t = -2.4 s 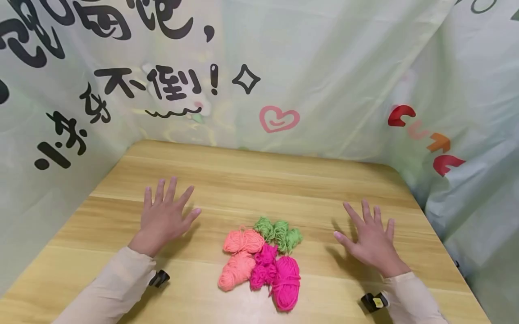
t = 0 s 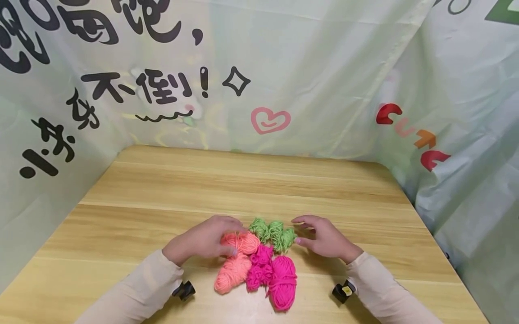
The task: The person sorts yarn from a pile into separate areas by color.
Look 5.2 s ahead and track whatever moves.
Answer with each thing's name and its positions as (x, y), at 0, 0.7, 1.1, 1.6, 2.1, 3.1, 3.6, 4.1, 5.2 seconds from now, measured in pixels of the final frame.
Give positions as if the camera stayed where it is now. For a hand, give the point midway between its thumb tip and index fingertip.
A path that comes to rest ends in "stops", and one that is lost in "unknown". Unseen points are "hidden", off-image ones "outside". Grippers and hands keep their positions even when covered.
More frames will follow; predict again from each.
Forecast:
small green yarn bundle: (288, 238) (289, 238) (288, 239) (290, 239) (291, 239) (298, 235) (301, 231) (304, 228) (313, 220)
left hand: (247, 245) (244, 251) (244, 250) (248, 246) (251, 244) (261, 236) (264, 234) (269, 232) (281, 232)
right hand: (298, 233) (290, 240) (288, 242) (289, 243) (291, 244) (295, 239) (299, 236) (303, 232) (312, 222)

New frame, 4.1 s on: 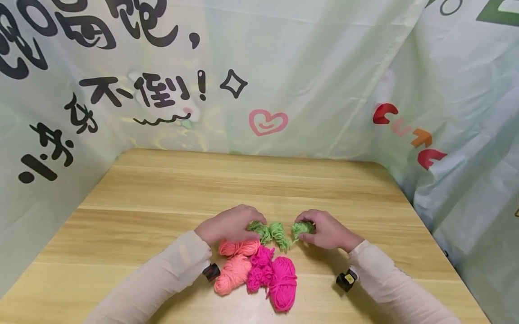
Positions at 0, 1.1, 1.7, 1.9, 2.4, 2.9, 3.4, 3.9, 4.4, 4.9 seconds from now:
small green yarn bundle: (303, 229) (312, 221) (316, 216) (317, 215) (321, 213) (325, 211) (328, 209) (329, 207) (332, 205) (335, 201)
left hand: (268, 233) (280, 232) (290, 238) (290, 240) (285, 242) (279, 242) stops
right hand: (302, 232) (311, 222) (315, 217) (317, 216) (321, 214) (326, 213) (328, 210) (330, 208) (333, 205) (337, 202)

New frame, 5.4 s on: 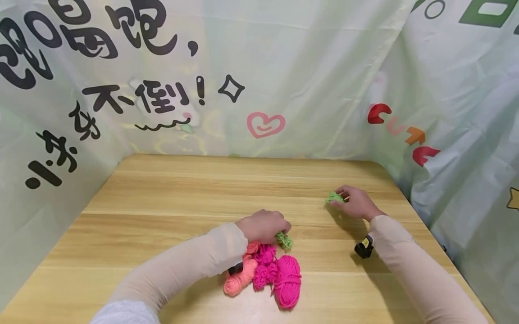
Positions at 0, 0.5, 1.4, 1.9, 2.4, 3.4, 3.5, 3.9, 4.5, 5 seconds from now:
small green yarn bundle: (336, 199) (339, 196) (344, 191) (347, 190) (349, 189) stops
small green yarn bundle: (283, 240) (284, 236) (287, 226) (292, 220) (295, 215) (302, 207) (304, 206) (308, 207) (313, 208) (314, 211)
left hand: (283, 243) (285, 238) (290, 228) (294, 224) (298, 218) (306, 210) (308, 209) (313, 209) stops
right hand: (338, 198) (342, 196) (347, 192) (351, 191) (354, 190) (358, 191) stops

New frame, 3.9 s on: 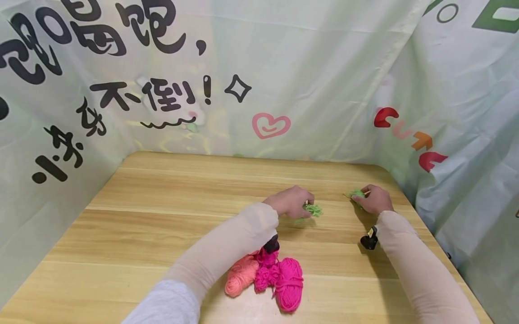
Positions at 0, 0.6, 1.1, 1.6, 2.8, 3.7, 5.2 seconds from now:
small green yarn bundle: (312, 210) (317, 211) (319, 213) (320, 215) (332, 215) (337, 209) (348, 204)
left hand: (317, 212) (322, 212) (321, 213) (325, 212) (342, 207) (341, 205) (357, 208)

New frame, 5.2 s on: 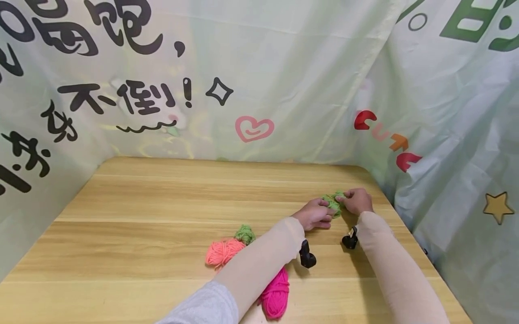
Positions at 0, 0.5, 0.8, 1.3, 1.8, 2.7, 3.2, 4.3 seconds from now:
left hand: (340, 209) (341, 210) (341, 210) (343, 208) (346, 203) (326, 185) (309, 179) (258, 198)
right hand: (346, 197) (348, 196) (349, 196) (350, 195) (349, 194) (354, 189) (352, 178) (303, 190)

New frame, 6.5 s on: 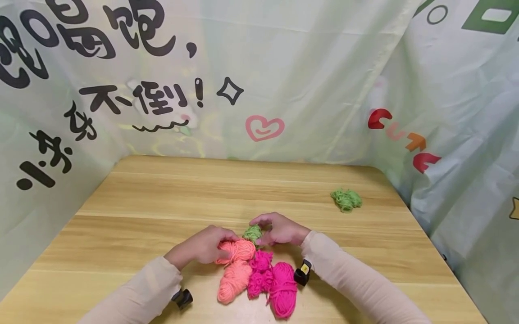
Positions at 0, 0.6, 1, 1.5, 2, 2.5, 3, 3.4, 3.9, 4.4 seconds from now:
small green yarn bundle: (253, 236) (256, 236) (257, 237) (257, 236) (260, 234) (263, 231) (269, 227) (273, 224) (276, 222) (279, 219)
right hand: (256, 236) (259, 238) (258, 235) (258, 235) (260, 232) (264, 228) (271, 224) (274, 221) (277, 219) (281, 216)

